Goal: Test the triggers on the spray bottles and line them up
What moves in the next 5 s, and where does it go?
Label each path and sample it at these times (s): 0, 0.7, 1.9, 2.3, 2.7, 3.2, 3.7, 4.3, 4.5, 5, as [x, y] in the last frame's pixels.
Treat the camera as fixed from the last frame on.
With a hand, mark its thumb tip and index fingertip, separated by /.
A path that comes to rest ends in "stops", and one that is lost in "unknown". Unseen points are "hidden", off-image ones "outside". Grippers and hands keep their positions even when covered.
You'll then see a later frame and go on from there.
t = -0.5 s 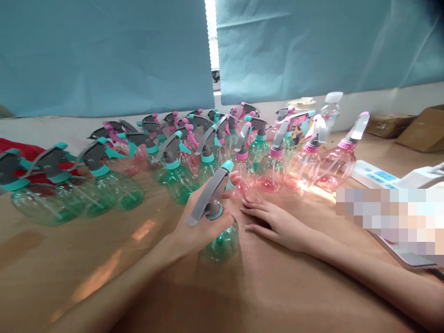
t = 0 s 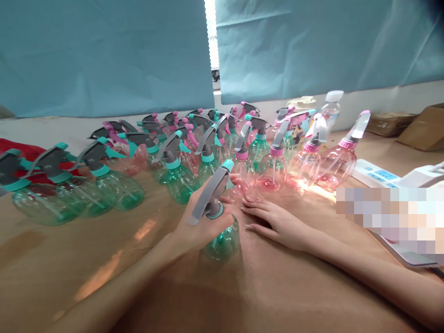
green spray bottle with grey trigger head: [221, 231] [225, 229] [225, 230] [226, 229] [229, 230] [226, 227] [210, 257] [139, 203] [146, 196] [153, 186]
left hand: [229, 212]/[238, 178] [235, 209]/[242, 180] [234, 205]/[240, 195] [240, 203]/[245, 180] [245, 204]/[238, 175] [241, 228]/[226, 198] [226, 279]/[211, 232] [145, 206]/[133, 186] [153, 196]/[140, 177] [159, 187]/[143, 172]
right hand: [249, 228]/[239, 209] [249, 228]/[241, 210] [248, 227]/[239, 210] [248, 227]/[240, 210] [248, 227]/[240, 210] [248, 227]/[241, 210] [238, 214]/[236, 210] [170, 187]/[184, 166] [167, 185]/[182, 170] [164, 185]/[180, 178]

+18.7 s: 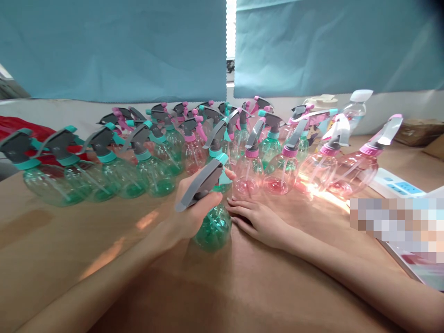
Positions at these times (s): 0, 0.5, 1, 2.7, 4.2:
green spray bottle with grey trigger head: [211, 221] [212, 221] [212, 221] [214, 223] [183, 180]
left hand: [219, 192]/[231, 181] [221, 192]/[225, 194] [224, 191]/[224, 191] [226, 187]/[229, 185] [165, 249]/[163, 227]

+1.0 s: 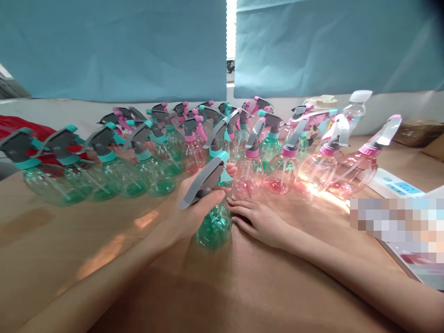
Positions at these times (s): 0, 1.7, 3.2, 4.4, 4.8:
green spray bottle with grey trigger head: [212, 220] [214, 223] [184, 179] [183, 171] [183, 171]
green spray bottle with grey trigger head: [216, 154] [216, 154] [216, 154] [216, 154] [214, 175]
left hand: [224, 190]/[224, 191] [226, 187]/[229, 185] [165, 248]/[163, 226] [159, 235]/[162, 227] [173, 231]/[177, 225]
right hand: [233, 219]/[223, 212] [237, 221]/[224, 211] [179, 191]/[190, 168] [211, 171]/[224, 152] [206, 175]/[222, 167]

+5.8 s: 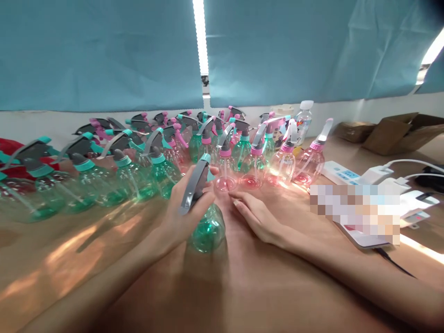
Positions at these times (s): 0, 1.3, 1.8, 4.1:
green spray bottle with grey trigger head: [206, 222] [193, 212] [193, 213] [191, 216]
left hand: [213, 192]/[219, 176] [209, 196]/[220, 178] [212, 194]/[218, 177] [204, 196]/[208, 193]
right hand: [236, 205]/[228, 196] [224, 207]/[216, 206] [220, 169]/[235, 141] [229, 224]/[224, 206]

